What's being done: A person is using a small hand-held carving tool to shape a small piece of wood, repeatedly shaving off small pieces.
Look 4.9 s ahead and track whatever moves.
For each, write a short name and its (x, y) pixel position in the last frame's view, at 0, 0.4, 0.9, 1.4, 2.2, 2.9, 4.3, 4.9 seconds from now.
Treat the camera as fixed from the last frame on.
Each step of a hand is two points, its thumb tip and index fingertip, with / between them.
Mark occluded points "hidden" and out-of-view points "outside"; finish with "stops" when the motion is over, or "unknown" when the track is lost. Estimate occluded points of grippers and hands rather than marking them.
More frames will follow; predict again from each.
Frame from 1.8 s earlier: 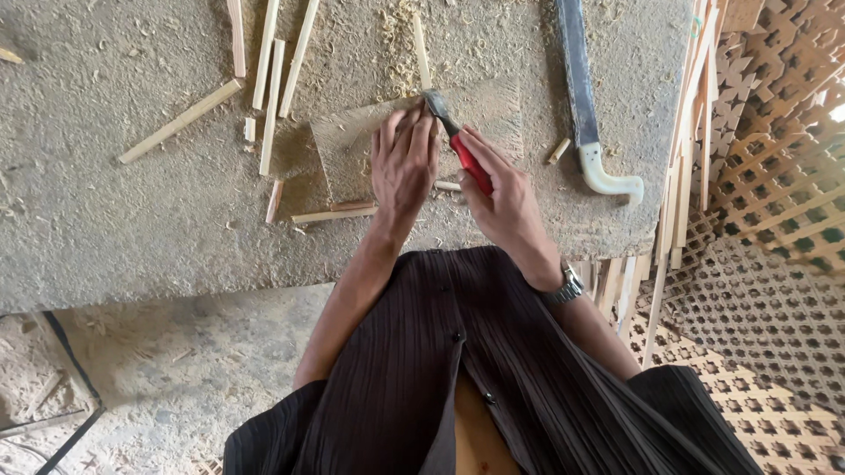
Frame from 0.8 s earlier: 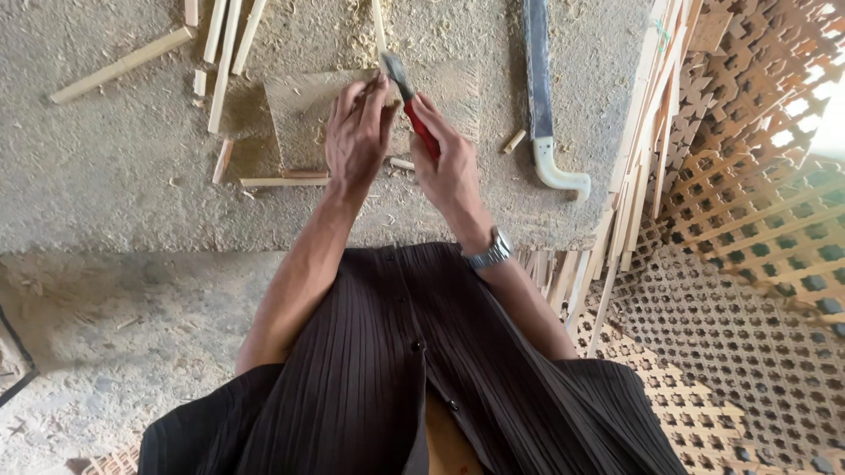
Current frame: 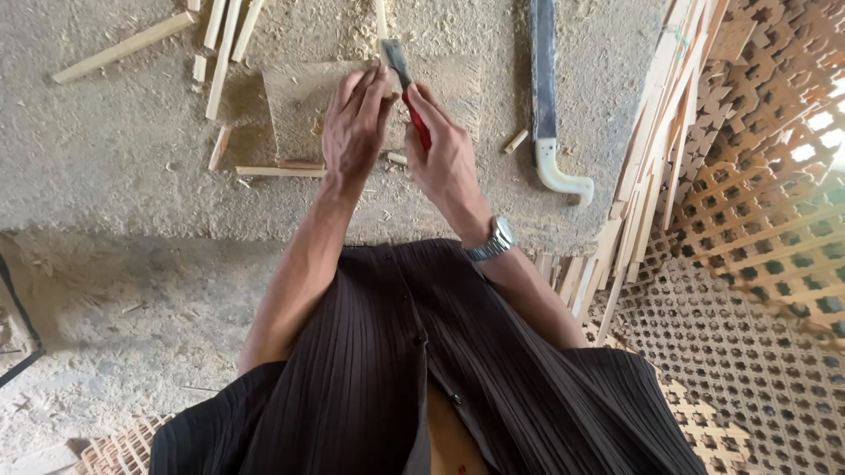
red-handled chisel: (409, 95) (403, 92) (402, 93) (400, 88) (398, 82) (399, 70) (397, 88) (397, 80)
right hand: (412, 129)/(413, 93) (409, 127)/(409, 86) (406, 129)/(408, 88) (404, 119)/(399, 84) (403, 111)/(395, 78) (405, 103)/(402, 69) (403, 122)/(402, 84) (404, 117)/(399, 79)

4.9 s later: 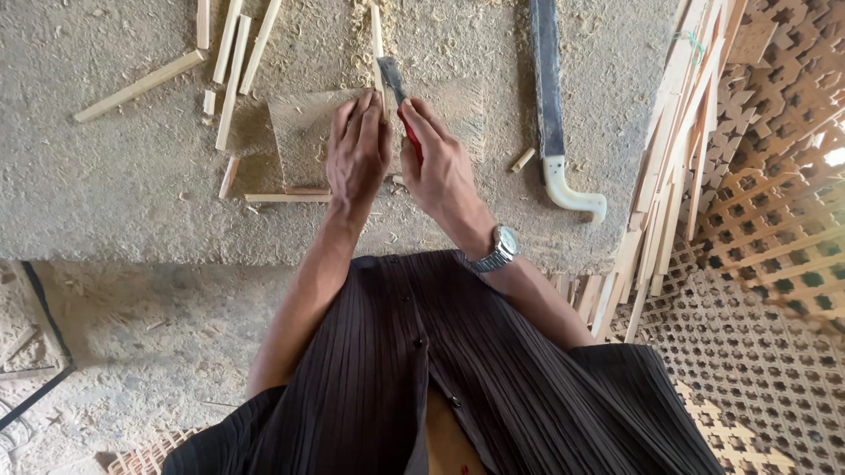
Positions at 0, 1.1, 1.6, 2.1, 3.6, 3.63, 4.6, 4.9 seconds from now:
red-handled chisel: (401, 108) (396, 99) (401, 95) (403, 99) (398, 77) (398, 77) (404, 112) (403, 114)
right hand: (409, 143)/(403, 107) (404, 136)/(396, 99) (409, 131)/(402, 95) (411, 134)/(399, 97) (406, 107)/(402, 76) (406, 108)/(401, 75) (411, 147)/(404, 109) (408, 150)/(408, 106)

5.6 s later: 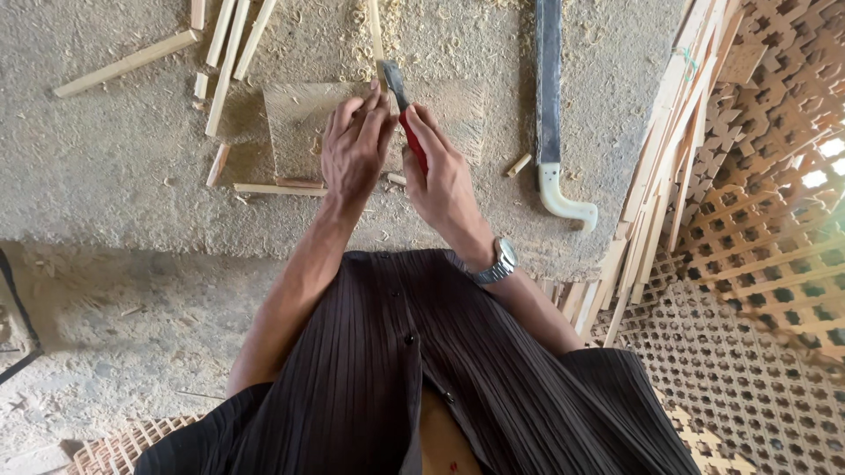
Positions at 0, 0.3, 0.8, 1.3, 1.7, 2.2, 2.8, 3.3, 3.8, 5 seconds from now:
red-handled chisel: (405, 116) (406, 121) (397, 112) (392, 91) (396, 96) (401, 101) (399, 98) (400, 82) (396, 108) (385, 85)
right hand: (407, 154)/(412, 113) (410, 156)/(411, 115) (408, 144)/(402, 106) (400, 134)/(397, 93) (402, 137)/(399, 98) (405, 145)/(401, 106) (407, 138)/(402, 101) (401, 112)/(403, 79) (399, 140)/(395, 102) (392, 129)/(383, 89)

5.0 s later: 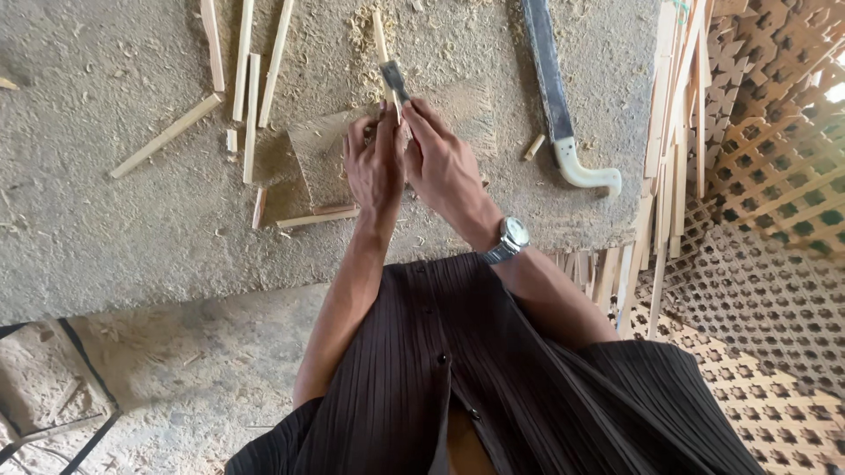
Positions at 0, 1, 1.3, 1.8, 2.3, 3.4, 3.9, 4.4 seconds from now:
right hand: (417, 146)/(403, 112) (409, 143)/(397, 108) (408, 122)/(400, 91) (419, 153)/(408, 120) (418, 147)/(407, 114) (411, 142)/(399, 109) (405, 139)/(393, 106) (405, 136)/(392, 102)

